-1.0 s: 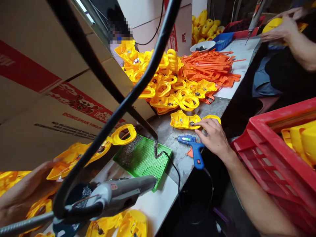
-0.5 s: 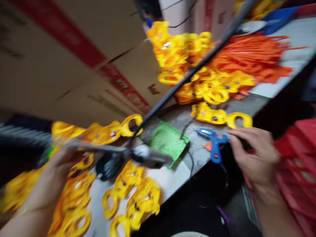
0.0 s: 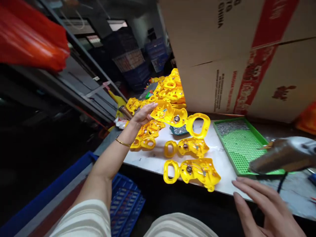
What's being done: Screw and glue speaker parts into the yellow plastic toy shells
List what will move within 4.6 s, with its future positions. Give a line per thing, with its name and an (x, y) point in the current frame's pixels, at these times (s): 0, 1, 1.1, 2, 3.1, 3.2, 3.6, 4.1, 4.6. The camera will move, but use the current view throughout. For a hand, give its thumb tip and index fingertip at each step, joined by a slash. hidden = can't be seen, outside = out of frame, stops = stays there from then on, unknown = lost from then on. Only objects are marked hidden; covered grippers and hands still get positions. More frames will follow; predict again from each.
yellow toy shell with ring handle and speaker: (177, 118) (179, 163) (181, 162) (192, 182) (176, 180) (174, 180) (172, 180) stops
blue hot glue gun: (313, 178) (313, 178) (313, 178) outside (253, 215) (248, 212) (237, 207) (234, 205) (231, 206)
left hand: (159, 104)/(158, 105) (174, 136)/(188, 135) (177, 142)/(192, 143) (215, 175)/(210, 168) (194, 176)/(195, 174) (192, 176)/(193, 176) (191, 176)/(192, 177) (190, 176)/(191, 178) (189, 177)/(190, 178)

